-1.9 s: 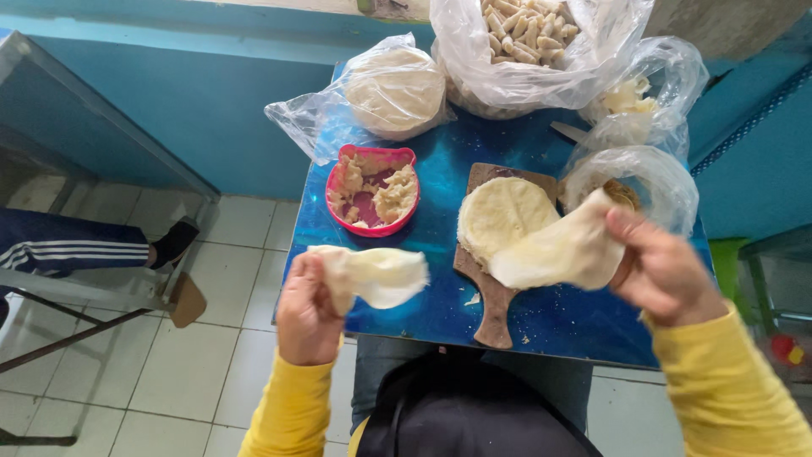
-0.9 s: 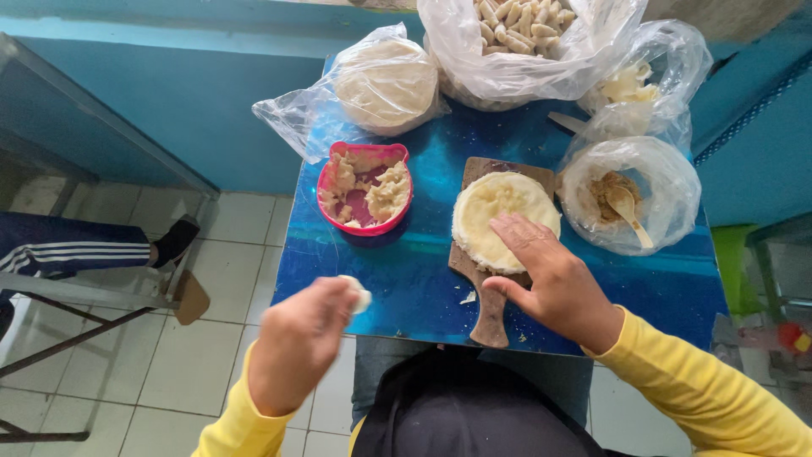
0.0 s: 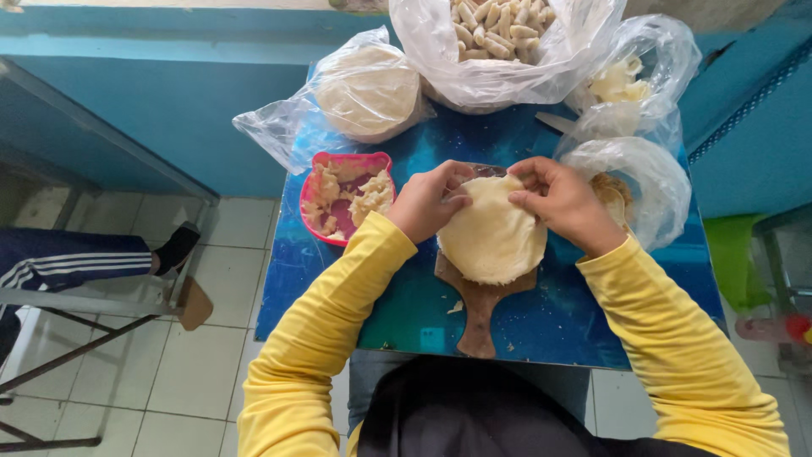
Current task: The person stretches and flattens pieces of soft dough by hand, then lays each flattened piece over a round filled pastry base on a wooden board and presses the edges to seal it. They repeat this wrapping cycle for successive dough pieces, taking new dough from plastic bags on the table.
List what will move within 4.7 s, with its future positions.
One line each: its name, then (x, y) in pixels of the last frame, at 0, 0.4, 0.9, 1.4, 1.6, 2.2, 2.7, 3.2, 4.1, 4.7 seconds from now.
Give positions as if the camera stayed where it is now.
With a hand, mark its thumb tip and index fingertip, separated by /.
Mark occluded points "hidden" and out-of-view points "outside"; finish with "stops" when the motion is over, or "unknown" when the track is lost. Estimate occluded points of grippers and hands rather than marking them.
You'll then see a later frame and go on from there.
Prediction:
thin round dough wrapper: (491, 228) (487, 222) (454, 236) stops
small stack of dough wrappers: hidden hidden hidden hidden hidden hidden hidden (350, 126) (343, 89) (525, 137)
left hand: (471, 200)/(469, 173) (469, 198)/(473, 177) (462, 215)/(460, 172) (277, 90)/(274, 91) (277, 54)/(269, 80) (310, 66)/(297, 82) (329, 120)/(311, 122) (325, 121)/(309, 123) (304, 47)/(309, 57) (246, 42)/(215, 15)
right hand: (509, 198)/(507, 177) (516, 193)/(521, 162) (488, 220)/(490, 176) (445, 227)/(437, 194) (380, 246)/(363, 227) (301, 119)/(300, 115) (339, 134)/(357, 125) (343, 93)/(346, 90) (363, 95)/(350, 96) (556, 130)/(555, 105)

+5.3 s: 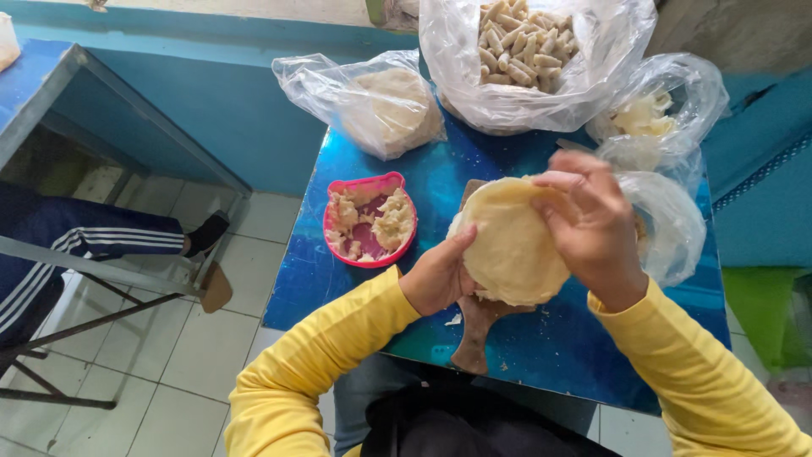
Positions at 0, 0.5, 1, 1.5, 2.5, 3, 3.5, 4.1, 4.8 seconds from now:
small stack of dough wrappers: (514, 241) (495, 225) (501, 238) (492, 233) (496, 238) (498, 235) (466, 301) (438, 361) (369, 361)
thin round dough wrapper: hidden hidden hidden hidden hidden hidden (480, 293) (468, 353) (581, 195)
left hand: (470, 226)/(506, 220) (485, 256)/(511, 232) (484, 256)/(503, 222) (486, 253)/(496, 225) (486, 263)/(502, 229) (487, 279)/(505, 248) (451, 316)/(466, 283) (408, 362)/(434, 332) (321, 368)/(346, 343)
right hand: (538, 206)/(542, 182) (487, 260)/(488, 246) (539, 227)/(525, 223) (509, 253)/(508, 247) (519, 246)/(518, 239) (498, 265)/(499, 258) (504, 268)/(486, 263) (501, 321)/(471, 306) (588, 177)/(579, 170)

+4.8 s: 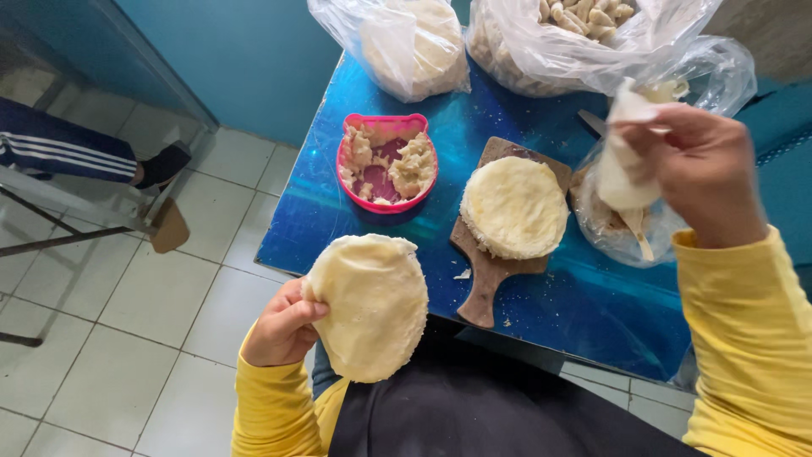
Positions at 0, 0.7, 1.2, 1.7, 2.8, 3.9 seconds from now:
small stack of dough wrappers: (368, 305) (399, 287) (452, 246) (452, 276) (402, 285) (404, 280)
thin round dough wrapper: (628, 152) (512, 193) (520, 194) (520, 194) hidden hidden
thin round dough wrapper: hidden hidden hidden (502, 238) (515, 203) (512, 205)
left hand: (319, 308)/(345, 286) (367, 297)/(388, 267) (459, 285)/(461, 234) (420, 280)/(439, 248) (370, 296)/(384, 262) (374, 289)/(388, 259)
right hand: (625, 140)/(617, 132) (488, 239)/(487, 212) (459, 301)/(464, 232) (540, 204)/(501, 202) (500, 245)/(495, 210) (507, 235)/(498, 201)

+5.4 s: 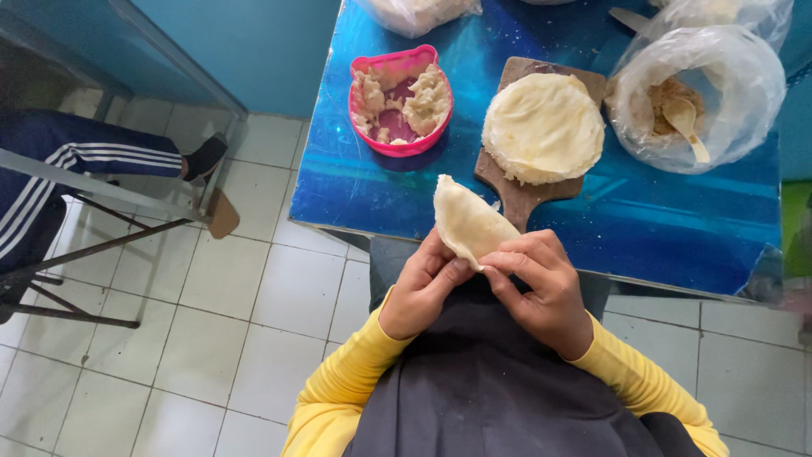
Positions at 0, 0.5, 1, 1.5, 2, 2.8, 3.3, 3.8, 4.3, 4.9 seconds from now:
small stack of dough wrappers: (472, 225) (470, 233) (478, 249) (459, 269) (428, 264) (418, 259) (451, 223) (460, 229) (442, 235) (398, 241)
thin round dough wrapper: hidden hidden hidden (509, 274) (582, 208) (541, 118) stops
thin round dough wrapper: hidden hidden hidden hidden hidden hidden hidden hidden (520, 207) (651, 44)
left hand: (464, 263)/(462, 211) (473, 268)/(468, 210) (462, 280)/(466, 220) (431, 285)/(454, 240) (375, 282)/(407, 236) (386, 274)/(397, 234) (426, 252)/(452, 207) (448, 247)/(453, 211) (399, 240)/(417, 205) (358, 235)/(377, 196)
right hand: (486, 271)/(486, 260) (505, 246)/(505, 244) (503, 256)/(500, 233) (532, 240)/(497, 240) (632, 141)/(601, 147) (533, 167)/(513, 144) (462, 254)/(466, 204) (494, 228)/(473, 201) (567, 174)/(526, 167) (646, 45)/(644, 34)

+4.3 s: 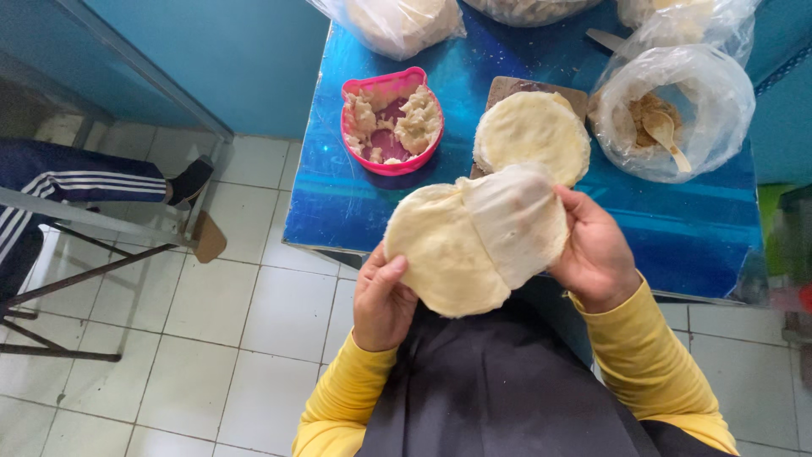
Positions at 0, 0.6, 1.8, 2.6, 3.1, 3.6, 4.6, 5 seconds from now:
small stack of dough wrappers: (441, 253) (398, 261) (458, 232) (469, 239) (471, 237) (467, 236) (459, 267) (425, 266)
thin round dough wrapper: (516, 222) (632, 64) (531, 142) stops
left hand: (399, 260)/(414, 224) (357, 257)/(375, 217) (451, 276)/(442, 222) (461, 285)/(450, 229) (458, 279)/(452, 230) (454, 271)/(442, 225) (431, 277)/(441, 244) (382, 262)/(395, 237)
right hand: (560, 188)/(520, 183) (628, 65)/(625, 55) (466, 264)/(464, 253) (464, 278)/(470, 260) (473, 267)/(472, 259) (474, 274)/(470, 261) (496, 252)/(493, 244) (512, 239)/(475, 233)

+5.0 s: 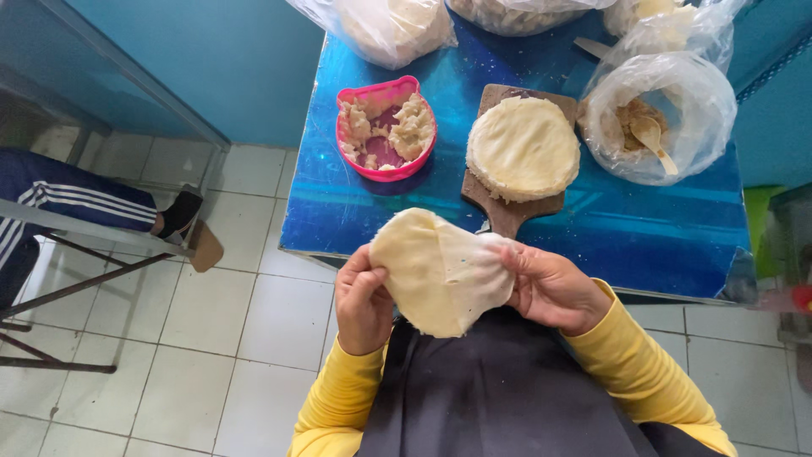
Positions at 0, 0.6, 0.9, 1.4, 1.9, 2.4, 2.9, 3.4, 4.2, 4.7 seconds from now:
small stack of dough wrappers: (420, 272) (349, 272) (379, 276) (412, 269) (454, 246) (449, 238) (449, 239) (461, 229) (452, 253) (489, 255)
thin round dough wrapper: (478, 272) (631, 101) (523, 137) (523, 145) stops
left hand: (378, 268)/(390, 243) (318, 265)/(330, 228) (346, 261)/(359, 230) (377, 260)/(389, 229) (432, 273)/(426, 221) (447, 275)/(431, 223) (446, 273)/(421, 216) (454, 268)/(451, 248) (449, 269)/(443, 261) (455, 251)/(479, 254)
right hand: (506, 244)/(470, 238) (643, 74)/(632, 74) (531, 172)/(512, 156) (510, 186)/(511, 153) (472, 223)/(474, 213) (458, 267)/(459, 261) (474, 273)/(471, 263) (467, 258)/(461, 254) (471, 256)/(466, 246) (519, 217)/(507, 217)

